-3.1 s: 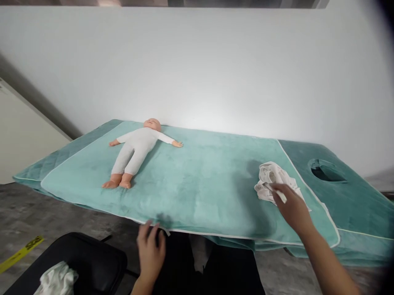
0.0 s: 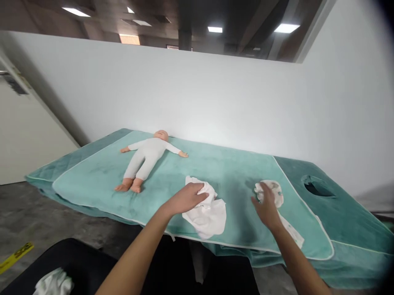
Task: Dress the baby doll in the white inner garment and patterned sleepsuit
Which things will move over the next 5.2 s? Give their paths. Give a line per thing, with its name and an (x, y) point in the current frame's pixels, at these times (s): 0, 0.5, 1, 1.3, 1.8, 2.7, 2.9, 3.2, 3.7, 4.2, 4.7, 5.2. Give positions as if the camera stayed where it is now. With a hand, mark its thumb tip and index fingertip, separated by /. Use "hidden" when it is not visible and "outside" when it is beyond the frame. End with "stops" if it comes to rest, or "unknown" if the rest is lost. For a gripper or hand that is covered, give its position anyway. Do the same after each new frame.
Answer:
white patterned baby top: (206, 211) (183, 226) (190, 218) (203, 217) (205, 178) (211, 174) (210, 172) (211, 171) (211, 173) stops
left hand: (210, 194)/(203, 198) (176, 185)/(181, 192) (188, 178)/(196, 183) (174, 173)/(188, 172) (162, 174)/(169, 171) (191, 160)/(188, 156) (191, 161)/(190, 155) (199, 171)/(202, 167) (206, 166)/(204, 160) (205, 161)/(200, 156) (204, 166)/(202, 160) (206, 173)/(205, 167)
right hand: (250, 192)/(251, 179) (201, 203)/(206, 194) (202, 197)/(201, 183) (217, 188)/(220, 185) (251, 185)/(241, 174) (233, 163)/(233, 163) (229, 164)/(231, 160) (222, 169)/(220, 166) (210, 166)/(216, 160) (208, 161)/(213, 154) (209, 166)/(212, 160) (209, 172)/(212, 165)

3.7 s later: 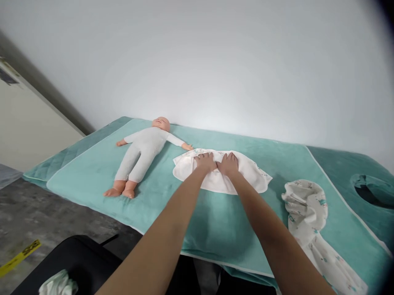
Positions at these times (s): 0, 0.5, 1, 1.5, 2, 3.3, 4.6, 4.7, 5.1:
left hand: (214, 163)/(211, 153) (212, 155)/(207, 149) (212, 161)/(209, 154) (214, 171)/(213, 163) (213, 179)/(214, 166) (205, 189)/(205, 177) unknown
right hand: (219, 162)/(227, 154) (217, 155)/(224, 146) (218, 161)/(222, 154) (218, 169)/(221, 161) (218, 175)/(222, 165) (238, 197)/(233, 190) (186, 145)/(189, 142) (174, 135)/(179, 135) (157, 131)/(164, 137)

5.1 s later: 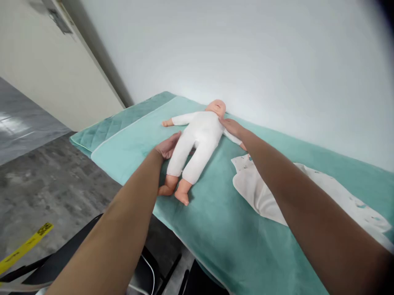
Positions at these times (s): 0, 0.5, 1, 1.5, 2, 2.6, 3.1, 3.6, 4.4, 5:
baby doll: (201, 134) (234, 138) (328, 192) (315, 196) (308, 194) (320, 203) (336, 210) (329, 215) (328, 209) (318, 197)
white patterned baby top: (277, 195) (277, 195) (277, 195) (277, 195) (261, 191) (266, 191) (269, 190) (275, 196) (271, 188) (264, 181)
left hand: (182, 134)/(193, 145) (221, 148)/(225, 143) (337, 216)/(306, 177) (324, 202)/(306, 189) (285, 187)/(288, 179) (265, 168)/(263, 162) (249, 158)/(253, 154) (280, 173)/(279, 167) (272, 177)/(269, 171) (272, 174)/(270, 173)
right hand: (217, 115)/(218, 125) (249, 104)/(247, 115) (336, 141)/(320, 150) (326, 159)/(311, 164) (285, 158)/(279, 153) (276, 158)/(277, 157) (281, 167)/(286, 166) (280, 164)/(279, 164) (367, 201)/(349, 207) (349, 196)/(337, 189)

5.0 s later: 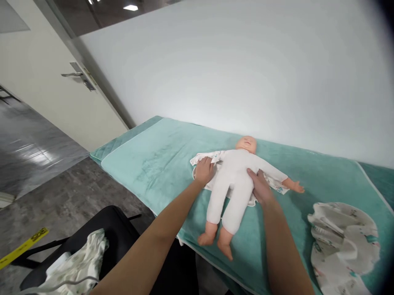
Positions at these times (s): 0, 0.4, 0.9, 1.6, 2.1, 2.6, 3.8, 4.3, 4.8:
baby doll: (237, 174) (235, 169) (235, 174) (229, 169) (229, 170) (225, 168) (224, 170) (218, 170) (223, 165)
white patterned baby top: (215, 170) (214, 164) (220, 158) (219, 162) (216, 166) (213, 164) (246, 186) (256, 181) (257, 185)
left hand: (212, 163)/(213, 163) (216, 145)/(219, 149) (240, 170)/(243, 170) (226, 182)/(231, 180) (194, 161)/(191, 154) (189, 158)/(191, 152) (253, 158)/(265, 156) (243, 154)/(250, 158) (257, 168)/(261, 160)
right hand: (247, 168)/(250, 167) (244, 170)/(248, 166) (241, 171)/(243, 165) (243, 169)/(242, 163) (239, 174)/(242, 159) (245, 176)/(244, 166) (265, 170)/(264, 169) (297, 166)/(278, 170) (283, 164)/(274, 160)

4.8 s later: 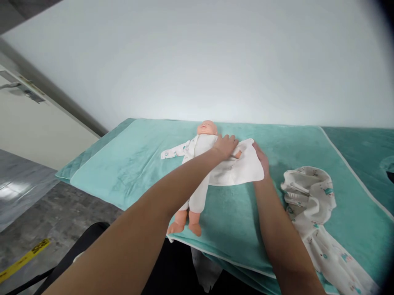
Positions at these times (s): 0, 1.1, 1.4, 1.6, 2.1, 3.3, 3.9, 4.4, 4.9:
white patterned baby top: (233, 168) (211, 155) (205, 158) stops
white patterned baby pants: (313, 216) (313, 216) (313, 216) (313, 216) (313, 216) (313, 216) (286, 220) outside outside
left hand: (232, 151)/(235, 143) (199, 135)/(203, 137) (146, 181)/(148, 178) (113, 243)/(113, 238) (100, 266)/(102, 254) (143, 246)/(147, 234) (179, 257)/(189, 256) outside outside
right hand: (249, 143)/(243, 141) (228, 176)/(216, 162) (233, 162)/(230, 156) (233, 162)/(230, 157) (231, 169)/(234, 164) (273, 213)/(276, 205) (266, 224)/(276, 231) outside (194, 290)/outside

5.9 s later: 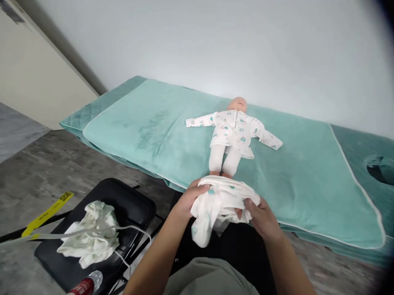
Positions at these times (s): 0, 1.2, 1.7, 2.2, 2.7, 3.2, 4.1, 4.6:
white patterned baby pants: (220, 203) (247, 179) (240, 174) (223, 182) (233, 189) (245, 193) (234, 187) (237, 190)
left hand: (211, 186)/(218, 185) (237, 179)/(238, 168) (245, 172)/(247, 157) (232, 175)/(232, 174) unknown

